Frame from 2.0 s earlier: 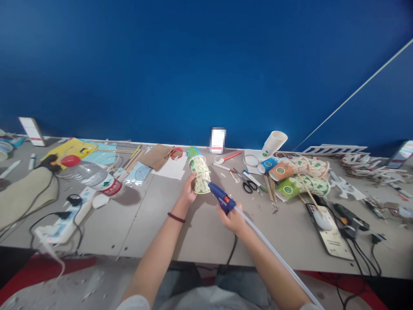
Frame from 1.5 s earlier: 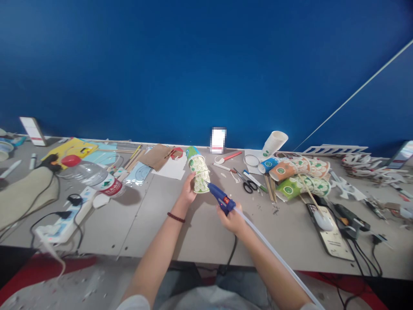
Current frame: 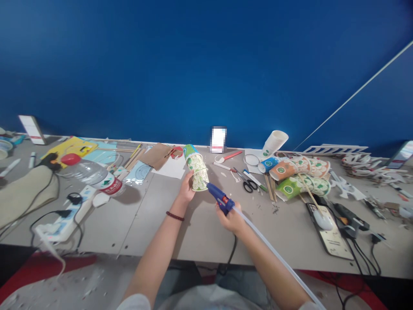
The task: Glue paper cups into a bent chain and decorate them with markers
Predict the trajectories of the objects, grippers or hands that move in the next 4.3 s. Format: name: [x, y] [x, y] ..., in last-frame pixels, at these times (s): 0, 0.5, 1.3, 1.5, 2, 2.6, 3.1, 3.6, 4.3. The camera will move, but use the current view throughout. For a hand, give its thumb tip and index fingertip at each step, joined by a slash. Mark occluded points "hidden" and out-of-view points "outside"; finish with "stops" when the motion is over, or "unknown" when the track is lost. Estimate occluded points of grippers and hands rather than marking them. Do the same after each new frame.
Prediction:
blue hot glue gun: [222, 198] [221, 198] [220, 198] [225, 196] [229, 193] stops
left hand: [194, 170]/[199, 168] [195, 171]/[197, 166] [193, 171]/[196, 166] [193, 170]/[194, 164] [197, 171]/[198, 164] [201, 174]/[200, 163] [200, 174]/[199, 164] [201, 174]/[198, 165] [200, 173]/[193, 160]
right hand: [218, 207]/[218, 207] [218, 206]/[216, 208] [218, 207]/[215, 207] [220, 204]/[216, 201] [222, 201]/[218, 200] stops

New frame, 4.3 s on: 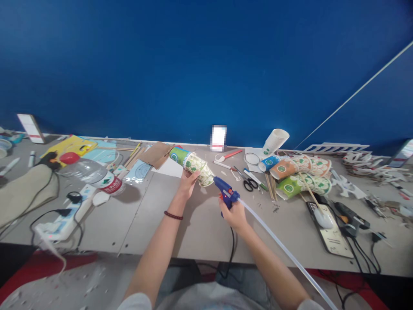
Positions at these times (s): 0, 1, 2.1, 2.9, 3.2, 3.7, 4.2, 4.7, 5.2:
chain of green leaf-patterned paper cups: [192, 164] [194, 161] [182, 160] [179, 160] [180, 159] [180, 160] [182, 160] [186, 160] [187, 160]
blue hot glue gun: [226, 191] [223, 193] [226, 192] [222, 212] [221, 214] [220, 216] stops
left hand: [200, 171]/[193, 159] [197, 171]/[196, 163] [184, 164]/[183, 158] [180, 163]/[180, 157] [181, 163]/[181, 157] [181, 164]/[181, 156] [182, 164]/[183, 157] [188, 166]/[187, 158] [190, 167]/[188, 158]
right hand: [221, 199]/[219, 197] [218, 202]/[216, 198] [222, 199]/[219, 204] [223, 219]/[226, 227] [219, 221]/[227, 229] [220, 225]/[226, 230] [221, 214]/[229, 223] [229, 174]/[226, 173] [228, 173]/[224, 174]

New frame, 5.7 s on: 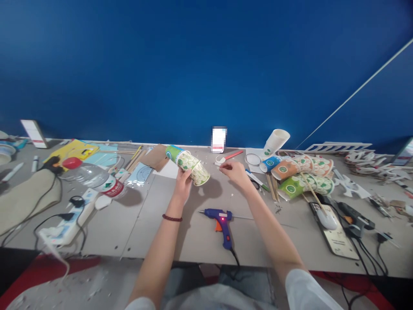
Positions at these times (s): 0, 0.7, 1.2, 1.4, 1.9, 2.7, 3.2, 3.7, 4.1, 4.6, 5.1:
small white paper strip: [218, 167] [208, 171] [207, 172] [208, 172] [207, 173] hidden hidden hidden hidden hidden hidden
left hand: [190, 169]/[188, 158] [198, 173]/[194, 161] [199, 174]/[194, 162] [199, 175]/[195, 164] stops
right hand: [220, 169]/[220, 170] [211, 172]/[212, 172] [211, 173]/[211, 174] [211, 173]/[211, 174] [210, 173]/[211, 174] [211, 173]/[212, 176] [214, 177]/[212, 177] stops

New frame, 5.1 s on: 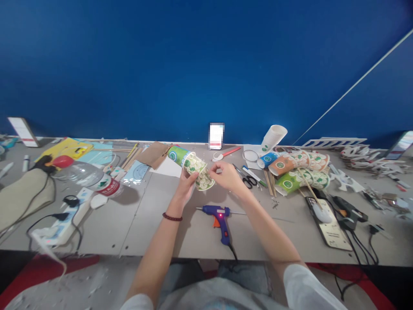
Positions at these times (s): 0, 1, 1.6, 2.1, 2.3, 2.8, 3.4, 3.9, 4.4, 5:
left hand: [198, 172]/[193, 161] [189, 166]/[196, 162] [186, 166]/[197, 162] [187, 168]/[197, 162] [187, 168]/[196, 163] [193, 171]/[194, 160] [196, 172]/[193, 159] stops
right hand: [211, 173]/[211, 175] [217, 164]/[218, 164] [228, 163]/[227, 166] [236, 158]/[232, 156] [234, 158]/[231, 162] [211, 169]/[208, 167] [209, 172]/[208, 173] stops

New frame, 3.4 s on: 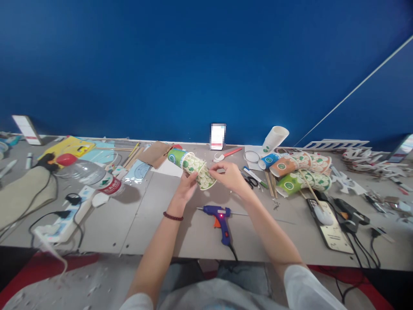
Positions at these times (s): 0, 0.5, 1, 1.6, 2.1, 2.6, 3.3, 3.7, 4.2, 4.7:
chain of green leaf-patterned paper cups: [192, 165] [192, 165] [193, 165] [194, 165] [194, 165] [193, 165] [193, 165] [193, 165] [187, 167] [204, 160]
left hand: [198, 172]/[195, 159] [198, 172]/[196, 160] [199, 172]/[197, 163] [200, 173]/[197, 160] [201, 173]/[198, 162] [199, 172]/[195, 159] [200, 172]/[197, 160] [198, 170]/[195, 159] [195, 167]/[186, 161] [181, 162]/[190, 158]
right hand: [211, 172]/[209, 173] [211, 172]/[211, 175] [212, 172]/[212, 176] [212, 172]/[211, 174] [212, 172]/[212, 175] [213, 172]/[212, 174] [214, 174]/[212, 176] [213, 171]/[212, 172] [202, 182]/[208, 160] [224, 170]/[224, 152]

